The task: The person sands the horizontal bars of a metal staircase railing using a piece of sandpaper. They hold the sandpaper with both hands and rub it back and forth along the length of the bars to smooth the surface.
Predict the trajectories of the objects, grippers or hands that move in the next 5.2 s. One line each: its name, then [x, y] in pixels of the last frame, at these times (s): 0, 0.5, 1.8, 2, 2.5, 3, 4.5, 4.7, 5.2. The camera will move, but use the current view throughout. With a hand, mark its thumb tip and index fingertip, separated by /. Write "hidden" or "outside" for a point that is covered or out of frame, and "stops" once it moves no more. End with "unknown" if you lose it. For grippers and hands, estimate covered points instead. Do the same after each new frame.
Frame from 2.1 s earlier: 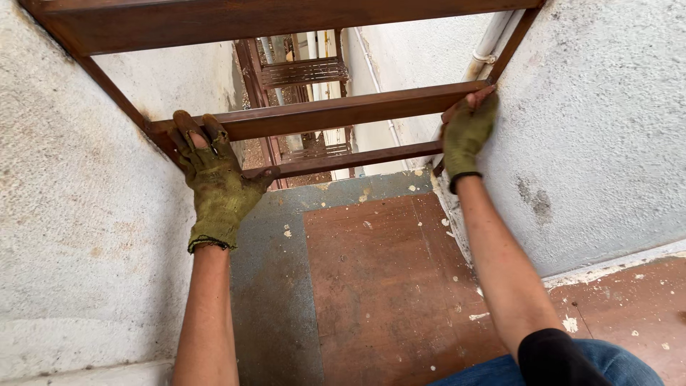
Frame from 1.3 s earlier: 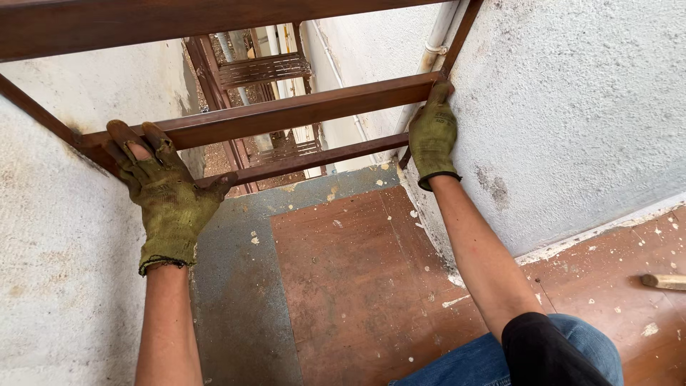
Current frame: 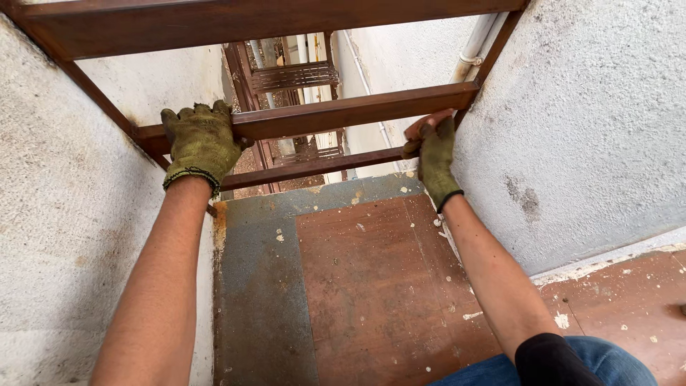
folded reddish-brown sandpaper: [428, 123] [456, 102] [442, 103] [441, 103] [432, 108] [420, 113] [400, 123] [368, 164] [407, 108]
left hand: [248, 141]/[219, 110] [244, 140]/[219, 120] [231, 141]/[221, 104] [222, 140]/[217, 102] [227, 140]/[215, 104] [234, 142]/[213, 105] [238, 144]/[221, 109] [237, 146]/[218, 112] [222, 135]/[217, 105]
right hand: [434, 113]/[430, 114] [459, 94]/[440, 105] [447, 96]/[445, 98] [445, 95]/[444, 96] [434, 102]/[434, 102] [420, 105]/[422, 106] [397, 116]/[401, 117] [366, 161]/[369, 161] [406, 104]/[404, 104]

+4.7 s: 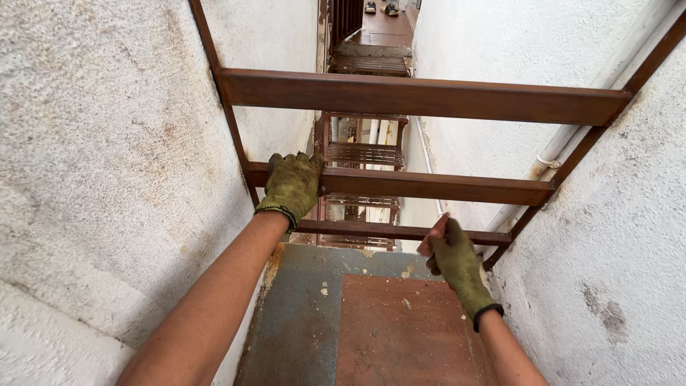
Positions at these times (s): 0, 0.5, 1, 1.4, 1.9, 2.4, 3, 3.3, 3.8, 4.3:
folded reddish-brown sandpaper: [434, 233] [482, 190] [509, 189] [490, 182] [456, 178] [431, 160] [388, 172] [477, 161] [409, 154] [490, 165]
left hand: [322, 190]/[315, 159] [314, 178]/[316, 153] [308, 186]/[313, 157] [314, 184]/[314, 151] [324, 184]/[310, 154] [309, 181]/[310, 149] [322, 184]/[310, 151] [316, 179]/[311, 150] stops
right hand: [433, 229]/[435, 230] [482, 185]/[480, 185] [516, 181]/[508, 184] [487, 175]/[484, 178] [455, 165]/[447, 175] [419, 170]/[419, 168] [397, 182]/[408, 183] [470, 175]/[471, 167] [420, 188]/[408, 162] [479, 177]/[480, 170]

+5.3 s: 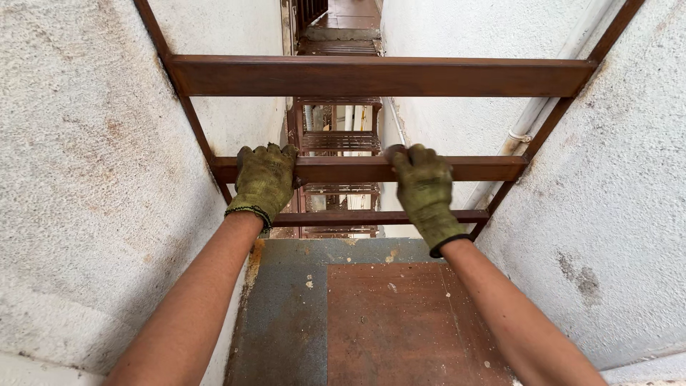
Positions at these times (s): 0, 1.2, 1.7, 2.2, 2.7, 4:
folded reddish-brown sandpaper: [394, 153] [511, 165] [525, 164] [471, 175] [506, 170] [454, 162]
left hand: [300, 180]/[288, 149] [296, 181]/[290, 156] [285, 179]/[286, 154] [285, 177]/[284, 155] [288, 184]/[286, 154] [291, 184]/[287, 152]
right hand: [404, 165]/[393, 156] [489, 166]/[497, 161] [511, 170]/[530, 156] [478, 167]/[475, 172] [510, 166]/[500, 166] [459, 151]/[449, 160]

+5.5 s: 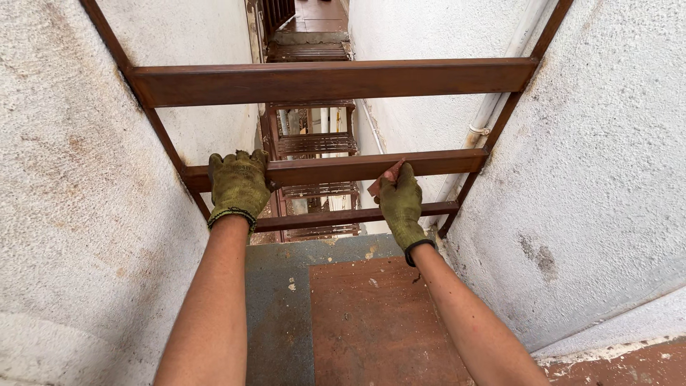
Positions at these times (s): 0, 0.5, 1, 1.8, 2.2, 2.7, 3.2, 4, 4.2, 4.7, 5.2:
folded reddish-brown sandpaper: [386, 178] [362, 179] [447, 155] [439, 147] [439, 148] [437, 155] [380, 174] [390, 180] [453, 169] [440, 201] [431, 197]
right hand: [386, 167]/[392, 170] [372, 172]/[370, 176] [439, 156]/[445, 156] [430, 156]/[435, 149] [430, 157]/[436, 152] [426, 163]/[433, 156] [385, 172]/[385, 175] [398, 169]/[396, 174] [452, 164]/[446, 166] [435, 203]/[441, 195] [431, 217]/[429, 197]

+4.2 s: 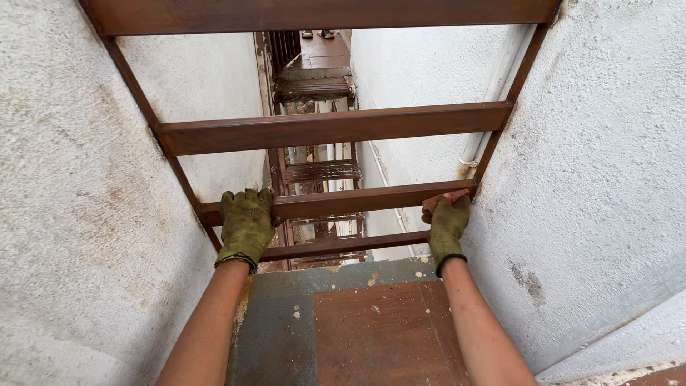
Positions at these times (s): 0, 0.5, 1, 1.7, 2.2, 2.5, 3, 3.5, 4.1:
folded reddish-brown sandpaper: [444, 199] [435, 228] [427, 224] [292, 224] [293, 211] [267, 211] [235, 218] [228, 225] [238, 225]
left hand: [271, 220]/[264, 190] [268, 217]/[262, 193] [280, 219]/[268, 187] [287, 223]/[292, 218] [272, 207]/[274, 210] [252, 210]/[254, 214] [218, 217]/[223, 218] [222, 231]/[225, 229] [233, 229]/[234, 232]
right hand: [442, 195]/[437, 196] [431, 230]/[436, 222] [427, 244]/[425, 225] [308, 242]/[296, 229] [344, 186]/[361, 191] [346, 187]/[366, 200] [348, 187]/[370, 202] [347, 188]/[370, 204] [346, 190]/[371, 208]

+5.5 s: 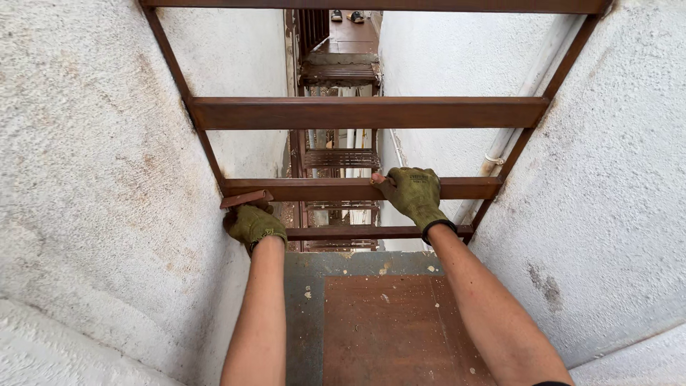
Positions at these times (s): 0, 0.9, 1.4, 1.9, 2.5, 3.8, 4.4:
folded reddish-brown sandpaper: [245, 198] [248, 195] [249, 201] [252, 197] [249, 209] [255, 191] [266, 190]
left hand: [244, 211]/[249, 205] [248, 196]/[234, 191] [247, 196]/[239, 194] [249, 198]/[233, 192] [249, 209]/[242, 206] [247, 189]/[243, 190] [252, 189]/[248, 188]

